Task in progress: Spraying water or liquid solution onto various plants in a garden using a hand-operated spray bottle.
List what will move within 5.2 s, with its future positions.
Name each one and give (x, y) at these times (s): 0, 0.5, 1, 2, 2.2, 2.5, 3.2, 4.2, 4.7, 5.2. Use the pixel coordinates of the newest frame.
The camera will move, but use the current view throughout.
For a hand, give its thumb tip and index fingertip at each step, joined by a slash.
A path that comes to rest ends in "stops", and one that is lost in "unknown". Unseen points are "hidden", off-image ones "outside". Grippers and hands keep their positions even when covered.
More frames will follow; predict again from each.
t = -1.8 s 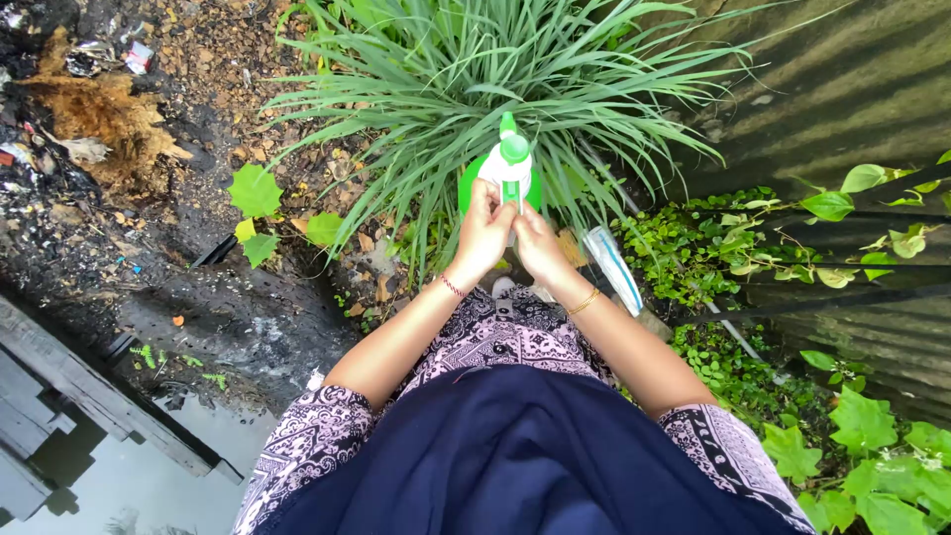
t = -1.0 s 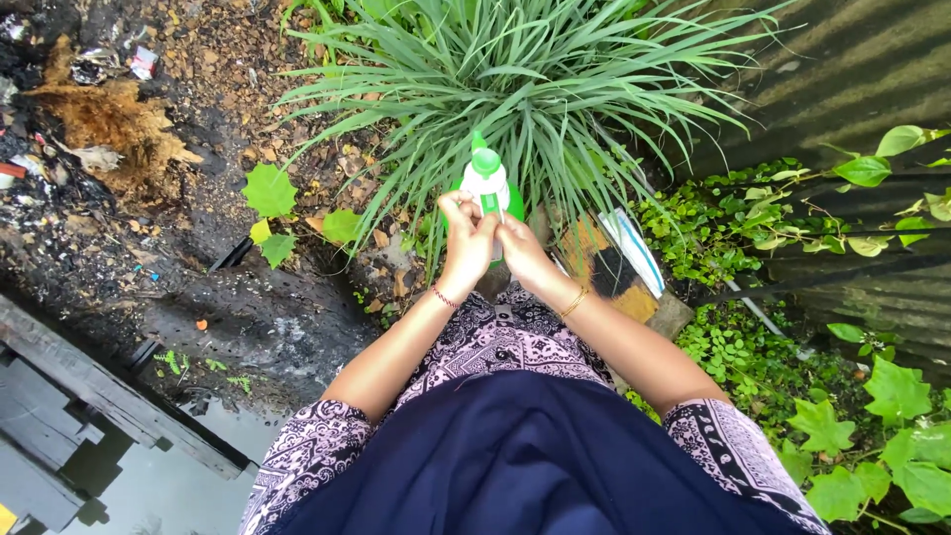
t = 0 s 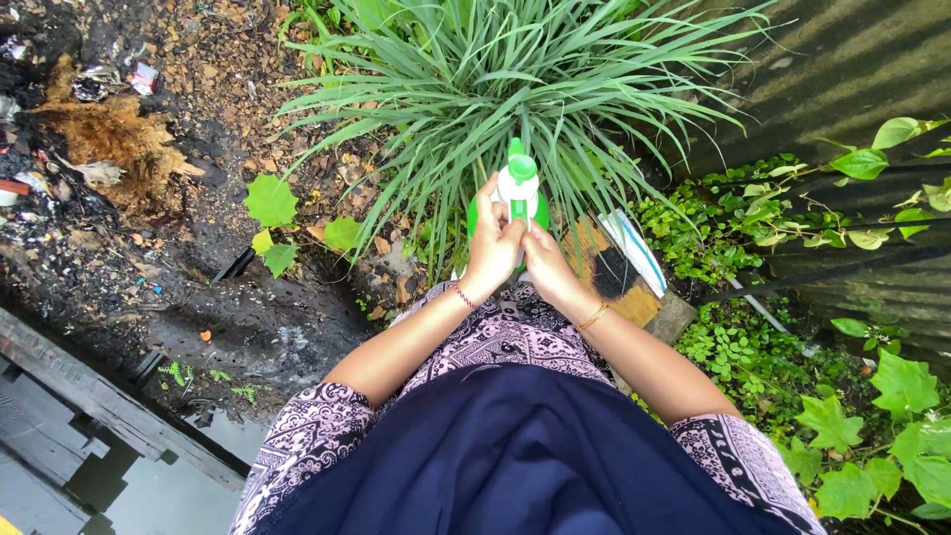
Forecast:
green and white spray bottle: (516, 204) (489, 191) (459, 182) (560, 184) (607, 182) (670, 167) (678, 119) (585, 119) (515, 173) (462, 178)
left hand: (517, 223)/(494, 177) (493, 212)/(464, 170) (461, 199)/(431, 157) (559, 205)/(542, 160) (605, 201)/(593, 158) (669, 184)/(661, 136) (675, 134)/(661, 88) (582, 137)/(562, 89) (517, 190)/(489, 146) (461, 193)/(434, 152)
right hand: (519, 229)/(506, 213) (494, 221)/(481, 205) (460, 210)/(447, 190) (555, 208)/(542, 198) (604, 205)/(588, 197) (663, 192)/(648, 181) (677, 145)/(658, 131) (586, 147)/(568, 134) (518, 198)/(504, 185) (459, 203)/(445, 185)

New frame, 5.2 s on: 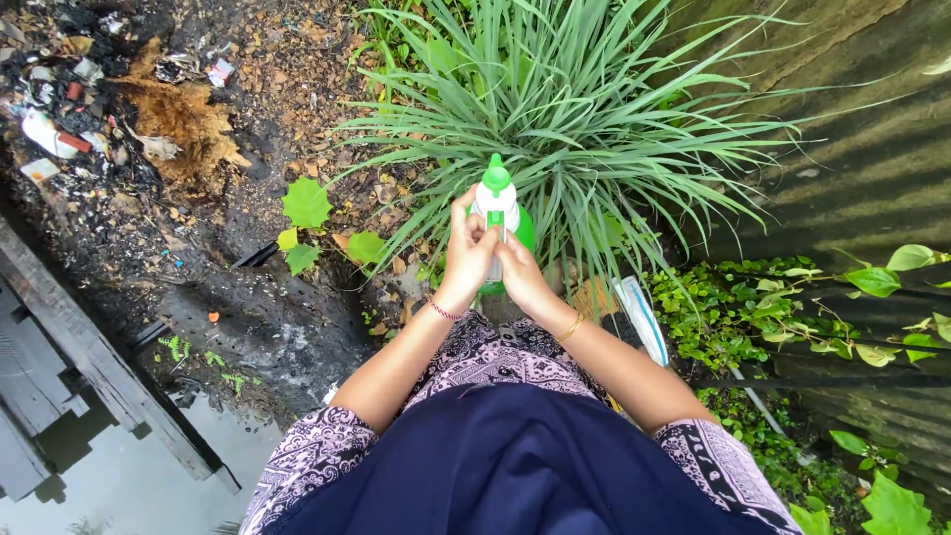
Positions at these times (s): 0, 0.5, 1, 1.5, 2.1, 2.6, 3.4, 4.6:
green and white spray bottle: (498, 218) (495, 184) (535, 178) (561, 188) (568, 205) (574, 206) (660, 240) (654, 202)
left hand: (494, 232)/(477, 191) (493, 196)/(475, 152) (534, 189)/(515, 144) (557, 206)/(546, 154) (565, 219)/(553, 171) (573, 219)/(560, 171) (652, 250)/(647, 209) (649, 217)/(635, 171)
right hand: (491, 241)/(481, 222) (493, 204)/(481, 187) (533, 197)/(518, 182) (557, 209)/(544, 194) (561, 228)/(546, 219) (570, 228)/(551, 226) (659, 259)/(642, 254) (651, 224)/(632, 211)

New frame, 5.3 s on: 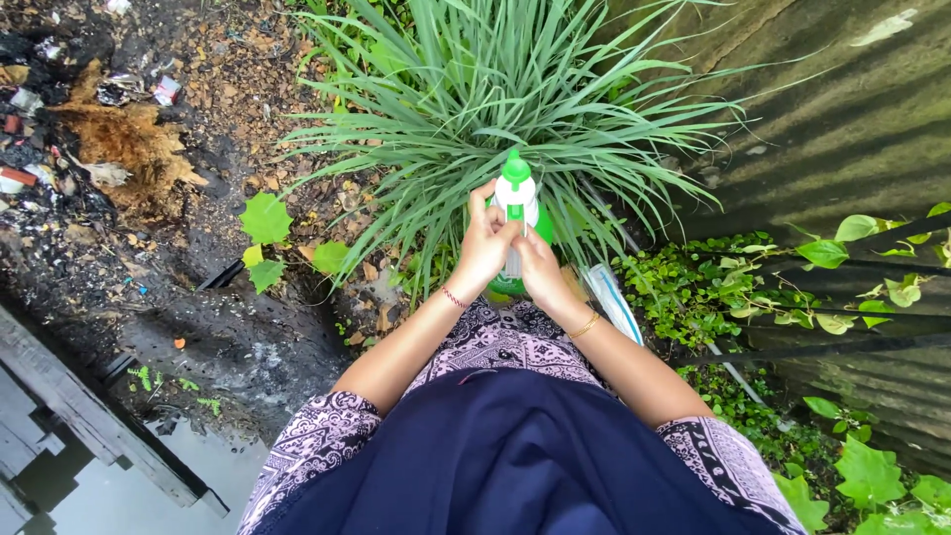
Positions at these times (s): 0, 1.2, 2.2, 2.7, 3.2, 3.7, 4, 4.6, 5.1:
green and white spray bottle: (517, 213) (445, 202) (513, 206) (541, 216) (581, 240) (625, 233) (618, 221) (592, 202) (540, 196)
left hand: (515, 223)/(498, 184) (450, 215)/(428, 170) (511, 220)/(498, 172) (537, 228)/(531, 180) (574, 248)/(573, 206) (625, 241)/(612, 222) (622, 226)/(611, 215) (595, 212)/(579, 200) (549, 213)/(530, 229)
right hand: (511, 232)/(497, 243) (440, 226)/(424, 221) (504, 228)/(487, 226) (529, 237)/(518, 223) (564, 255)/(561, 239) (627, 248)/(609, 231) (619, 234)/(596, 225) (593, 216)/(577, 220) (548, 209)/(527, 218)

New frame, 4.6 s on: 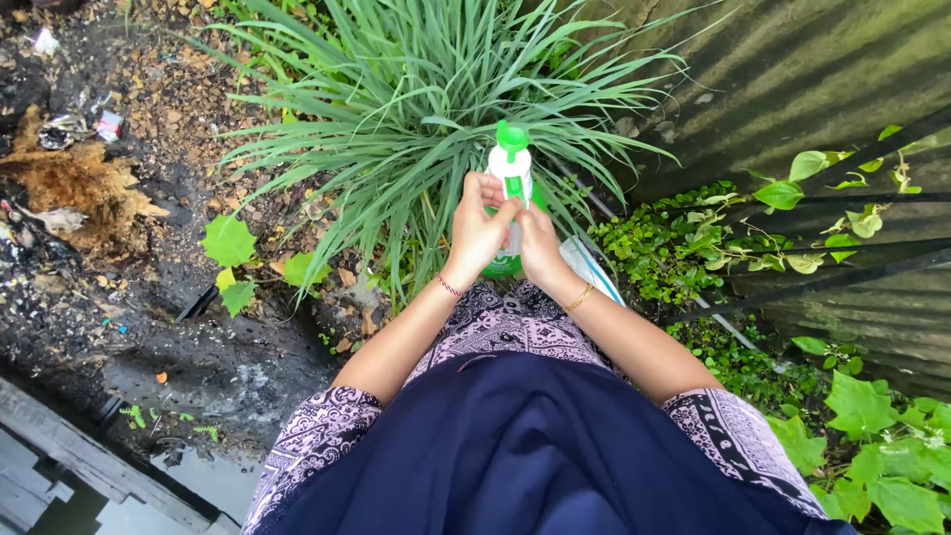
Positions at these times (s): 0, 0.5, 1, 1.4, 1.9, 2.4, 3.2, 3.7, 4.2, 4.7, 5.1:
green and white spray bottle: (513, 189) (452, 193) (388, 205) (367, 196) (440, 206) (638, 328) outside outside outside outside outside
left hand: (516, 199)/(499, 189) (459, 210)/(445, 229) (393, 220)/(386, 232) (370, 214)/(369, 217) (441, 223)/(437, 223) (636, 338)/(624, 331) outside outside outside outside outside
right hand: (516, 203)/(503, 209) (466, 204)/(449, 216) (393, 225)/(379, 221) (366, 218)/(353, 210) (437, 232)/(427, 215) (640, 344)/(629, 320) outside outside outside outside outside

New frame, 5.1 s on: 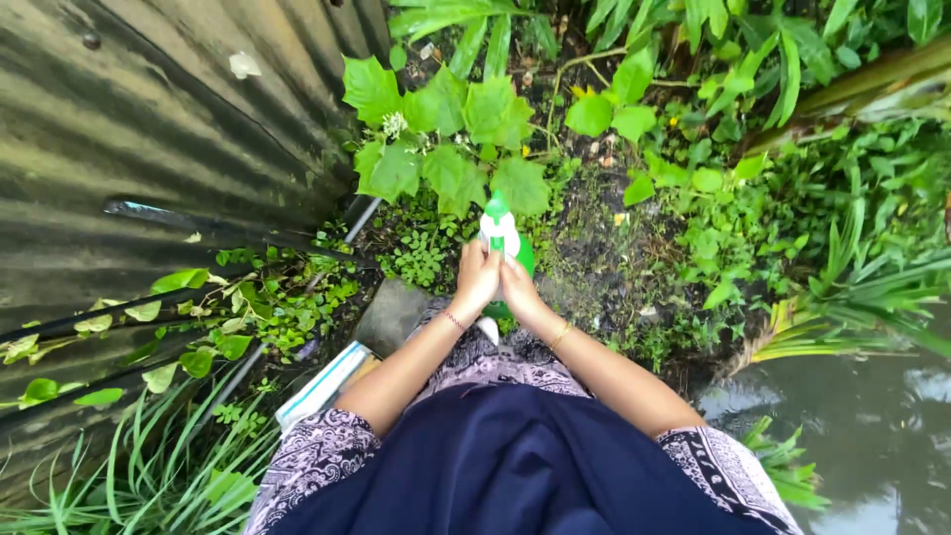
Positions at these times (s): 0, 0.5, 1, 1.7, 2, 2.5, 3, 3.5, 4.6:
green and white spray bottle: (501, 242) (457, 217) (404, 191) (401, 192) (423, 189) (453, 196) (463, 208) (491, 227) (564, 239)
left hand: (489, 248)/(485, 249) (457, 228)/(453, 232) (405, 199)/(402, 203) (403, 199)/(399, 203) (425, 196)/(421, 201) (449, 203)/(445, 207) (460, 211)/(457, 215) (489, 235)/(485, 235) (561, 246)/(558, 247)
right hand: (496, 261)/(485, 254) (454, 234)/(444, 226) (393, 209)/(382, 197) (389, 204)/(377, 195) (414, 203)/(402, 195) (437, 212)/(435, 198) (448, 223)/(447, 207) (480, 241)/(476, 226) (557, 256)/(554, 238)

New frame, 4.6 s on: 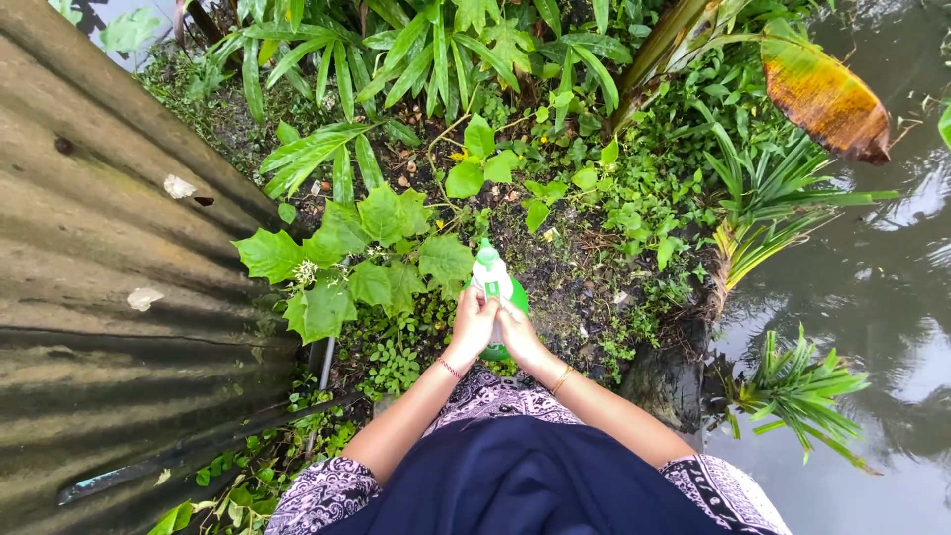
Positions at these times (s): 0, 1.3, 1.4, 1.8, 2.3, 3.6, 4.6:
green and white spray bottle: (493, 291) (436, 300) (435, 300) (423, 302) (401, 315) (349, 345) (343, 328)
left hand: (495, 298)/(493, 300) (442, 305)/(439, 310) (440, 304)/(436, 310) (428, 309)/(426, 313) (406, 318)/(406, 324) (357, 349)/(356, 355) (355, 336)/(351, 341)
right hand: (495, 310)/(485, 296) (433, 319)/(420, 308) (429, 318)/(415, 307) (413, 320)/(402, 308) (394, 331)/(383, 321) (347, 367)/(332, 364) (338, 355)/(326, 339)

